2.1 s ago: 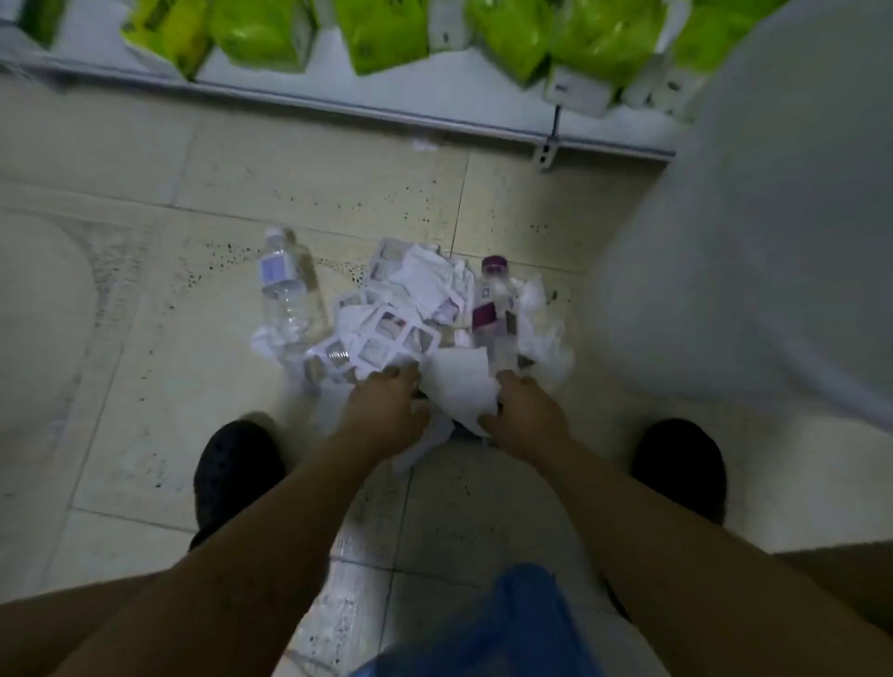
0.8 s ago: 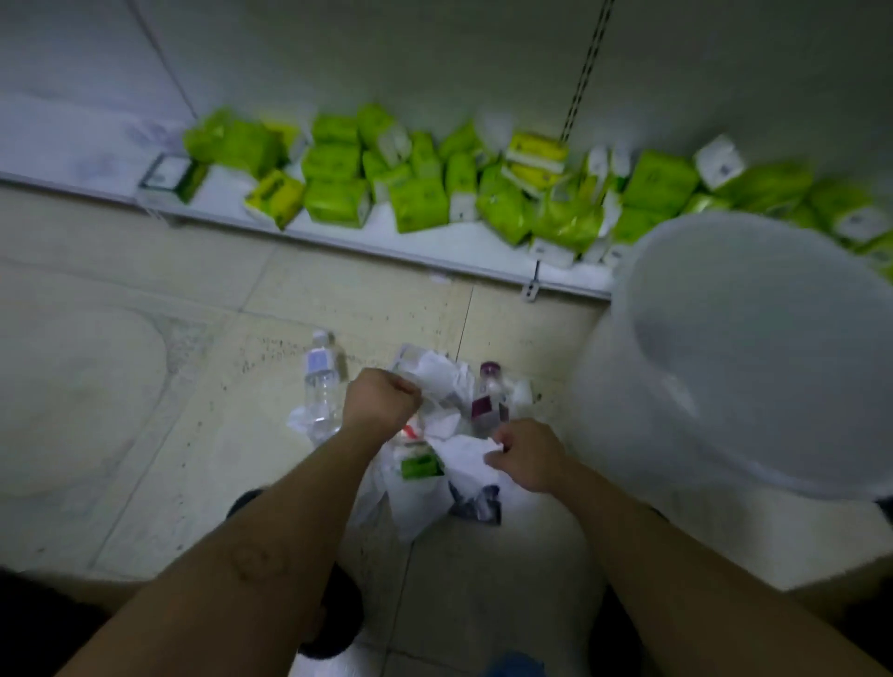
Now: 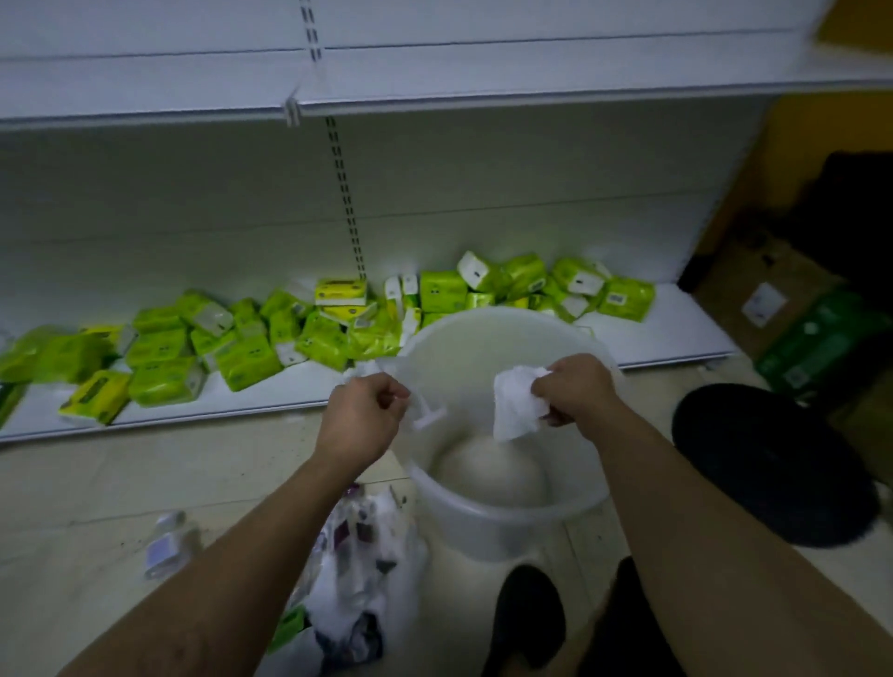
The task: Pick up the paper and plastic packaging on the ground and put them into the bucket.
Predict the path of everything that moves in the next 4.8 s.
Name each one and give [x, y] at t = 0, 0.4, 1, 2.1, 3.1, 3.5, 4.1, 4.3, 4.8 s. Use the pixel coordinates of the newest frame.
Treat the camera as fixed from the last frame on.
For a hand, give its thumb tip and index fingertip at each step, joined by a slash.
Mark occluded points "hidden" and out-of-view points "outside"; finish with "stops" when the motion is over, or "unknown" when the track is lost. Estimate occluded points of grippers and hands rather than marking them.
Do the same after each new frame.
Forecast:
white paper sheet: [518, 401] [493, 484] [493, 484] [493, 484] [493, 484] hidden hidden hidden hidden
small green package: [289, 628] [289, 628] [289, 628] [283, 614] [414, 398] hidden hidden hidden hidden
folded white tissue: hidden hidden [279, 666] [329, 593] [482, 414] [490, 476] stops
large white tissue: [293, 659] [293, 659] [293, 659] [293, 659] [293, 659] [293, 659] [293, 659] [293, 659] outside
left hand: [402, 399]/[406, 397] [417, 457]/[409, 420] [218, 638]/[204, 594] [282, 663]/[292, 616] [417, 416]/[424, 391] [382, 470]/[376, 432] [256, 670]/[262, 646] outside/[284, 663] outside
right hand: [539, 388]/[538, 389] [442, 429]/[464, 391] [278, 600]/[292, 547] [338, 642]/[344, 647] [515, 399]/[519, 398] [459, 409]/[463, 383] [296, 605]/[322, 606] [314, 617]/[328, 610] [335, 618]/[351, 624]

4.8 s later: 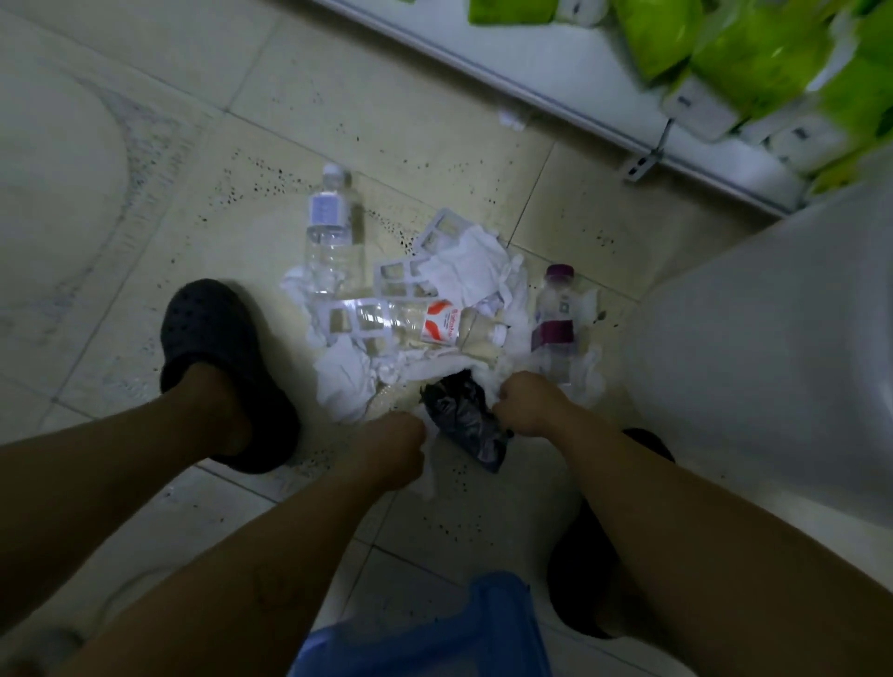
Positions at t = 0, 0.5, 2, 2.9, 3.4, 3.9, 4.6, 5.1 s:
large white tissue: [424, 454] [494, 403] hidden hidden hidden hidden hidden hidden
small white tissue strip: [497, 382] [667, 358] hidden hidden hidden hidden hidden hidden
black and silver foil wrapper: [466, 417] [466, 417] [466, 417] [454, 461] [586, 344] outside [840, 366] [840, 366]
crumpled white tissue: [343, 380] hidden hidden [377, 426] [498, 344] outside hidden hidden
white plastic grid frame: [354, 322] hidden hidden [344, 402] [397, 571] hidden hidden hidden
left hand: [423, 462]/[421, 439] [493, 388]/[524, 331] [430, 433]/[417, 372] [371, 457]/[367, 438] [482, 370]/[473, 375] outside [628, 437]/[594, 328] [412, 436]/[396, 411]
right hand: [498, 404]/[510, 418] [684, 394]/[667, 354] [535, 474]/[530, 433] [444, 469]/[449, 469] [662, 417]/[647, 415] outside [692, 452]/[720, 363] [488, 489]/[499, 436]

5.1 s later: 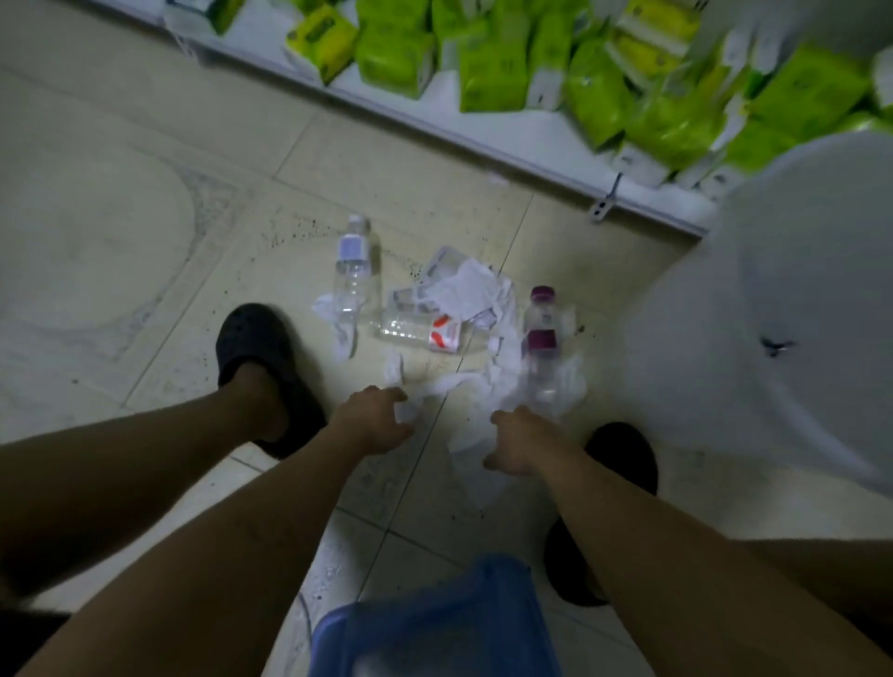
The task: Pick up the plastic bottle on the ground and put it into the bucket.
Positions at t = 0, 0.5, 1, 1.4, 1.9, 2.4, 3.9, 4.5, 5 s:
white plastic grid frame: hidden [398, 415] [401, 412] [406, 420] [416, 427] [410, 406] hidden hidden hidden
crumpled white tissue: [477, 461] [472, 445] [465, 435] [455, 424] [461, 424] [496, 374] hidden hidden hidden
left hand: [421, 415]/[408, 401] [424, 466]/[416, 427] [410, 447]/[412, 447] [410, 431]/[404, 433] [393, 425]/[399, 417] [401, 346]/[426, 309] [643, 318]/[612, 329] [444, 416]/[435, 388] [449, 412]/[449, 388]
right hand: [483, 459]/[492, 421] [455, 493]/[472, 459] [456, 459]/[466, 464] [443, 454]/[455, 436] [449, 444]/[451, 446] [509, 362]/[525, 374] [710, 377]/[726, 307] [523, 421]/[536, 399] [466, 449]/[479, 410]

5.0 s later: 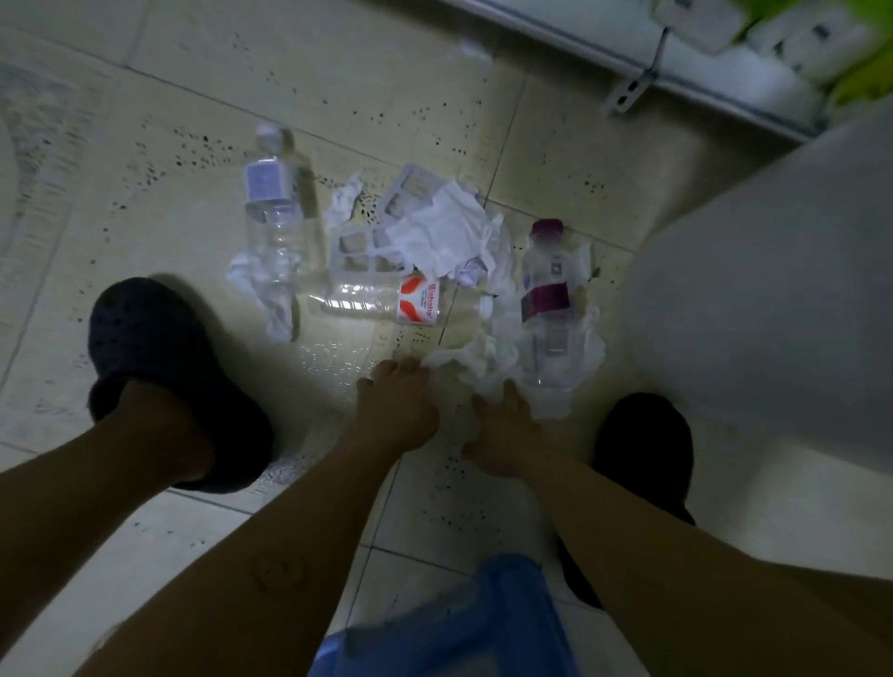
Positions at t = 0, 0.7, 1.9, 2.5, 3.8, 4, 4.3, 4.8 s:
long twisted white tissue: [472, 357] [505, 371] outside hidden hidden hidden hidden outside
small white tissue wad: hidden [397, 503] hidden outside [422, 422] [433, 387] [476, 349] hidden
small white tissue scrap: hidden hidden hidden hidden [467, 376] [482, 371] [582, 385] outside
left hand: [435, 403]/[431, 367] [402, 356]/[409, 327] outside outside [409, 425]/[411, 405] [416, 389]/[421, 378] [463, 349]/[447, 299] outside
right hand: [460, 445]/[472, 388] [548, 412]/[536, 390] outside outside [480, 409]/[465, 381] [500, 401]/[486, 391] [618, 369]/[619, 401] outside

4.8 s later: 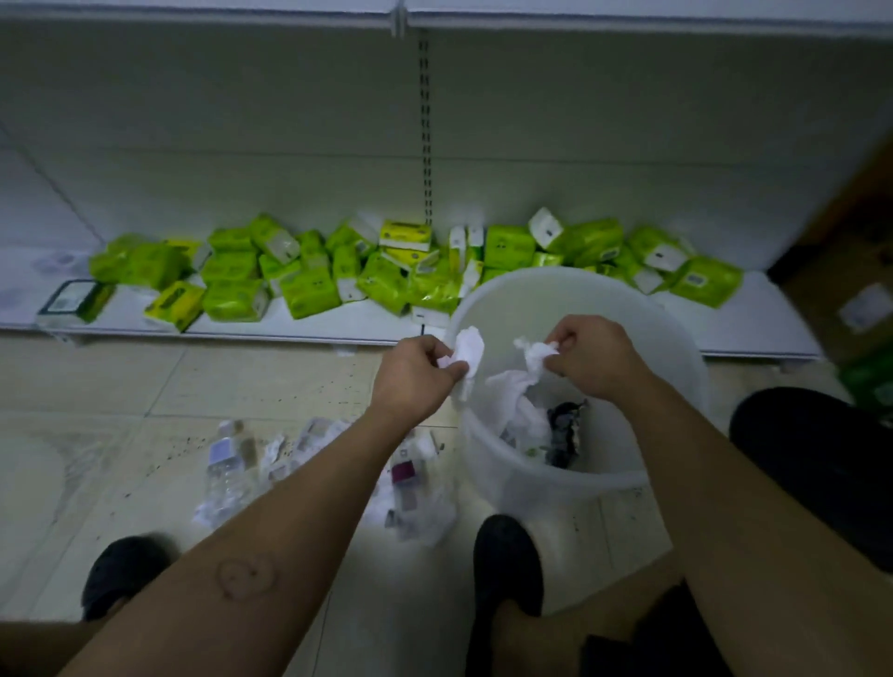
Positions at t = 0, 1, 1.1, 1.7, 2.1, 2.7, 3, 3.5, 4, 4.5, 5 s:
plastic bottle with purple cap and label: [407, 484] [407, 484] [407, 484] [412, 484] [383, 474] [382, 410] [406, 326] [556, 423] stops
crumpled white tissue: [438, 516] [438, 516] [438, 516] [438, 516] [439, 508] [389, 455] [416, 378] hidden hidden hidden hidden
left hand: [464, 366]/[452, 368] [366, 520]/[352, 507] [363, 515]/[350, 504] [401, 496]/[385, 494] [375, 493]/[353, 483] [360, 450]/[332, 428] [390, 388]/[358, 363] [515, 381]/[488, 362] [359, 455]/[342, 428] [296, 524]/[277, 499] [302, 523]/[295, 472]
right hand: [548, 363]/[549, 354] [393, 535]/[398, 513] [396, 531]/[405, 512] [421, 509]/[421, 503] [424, 542]/[437, 511] [402, 455]/[398, 449] [439, 373]/[426, 367] [548, 361]/[556, 345] [396, 456]/[412, 419] [374, 494]/[394, 481] [371, 536]/[373, 514]

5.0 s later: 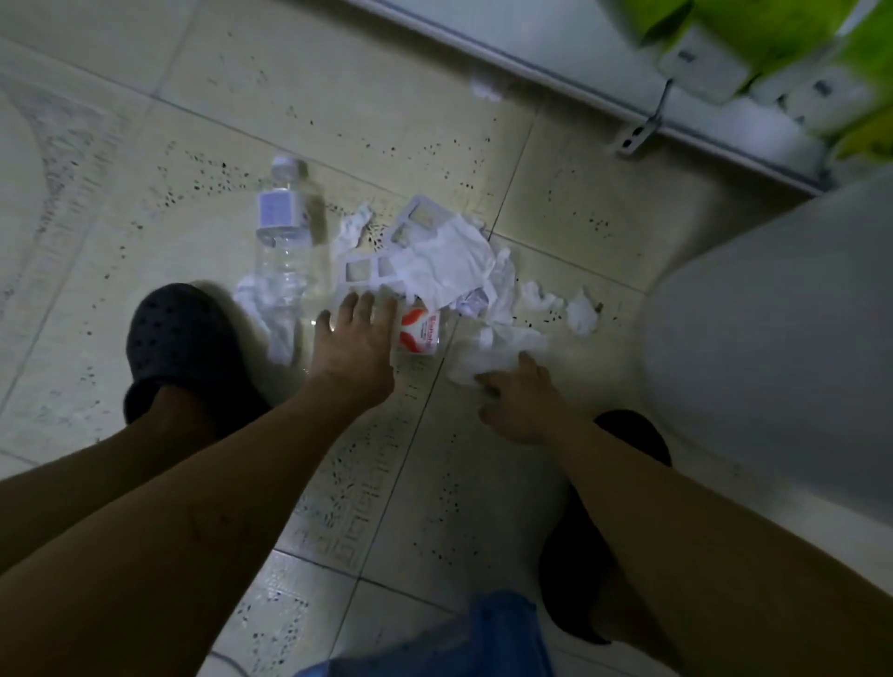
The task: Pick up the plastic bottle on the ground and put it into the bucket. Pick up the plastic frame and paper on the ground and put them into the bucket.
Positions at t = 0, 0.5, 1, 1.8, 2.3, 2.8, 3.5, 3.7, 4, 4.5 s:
clear plastic bottle with red and white label: [402, 331] [407, 350] [473, 311] outside outside hidden hidden hidden hidden hidden
flat white tissue piece: [495, 355] [500, 372] [573, 345] outside hidden hidden hidden hidden hidden hidden
white plastic grid frame: [368, 274] [368, 274] [368, 274] [368, 274] [368, 274] [368, 274] [368, 274] [367, 306] [382, 326] [405, 367]
small dark triangular scrap: [504, 420] [504, 420] [504, 420] [504, 420] [504, 420] [504, 420] [504, 420] [491, 420] [491, 427] [476, 416]
wrinkled white tissue: hidden [411, 280] [411, 280] [411, 280] [411, 280] [411, 280] [411, 280] [411, 280] [411, 280] [396, 313]
left hand: [390, 362]/[389, 287] [418, 380]/[380, 323] [490, 388]/[417, 273] outside outside [498, 419]/[414, 287] [401, 384]/[387, 340] [404, 379]/[401, 341] [395, 380]/[395, 344] [400, 384]/[368, 328]
right hand: [480, 408]/[480, 372] [487, 408]/[496, 374] [602, 401]/[585, 374] outside outside [678, 473]/[712, 282] [492, 432]/[506, 414] [491, 417]/[506, 417] [485, 428]/[498, 431] [468, 417]/[477, 423]

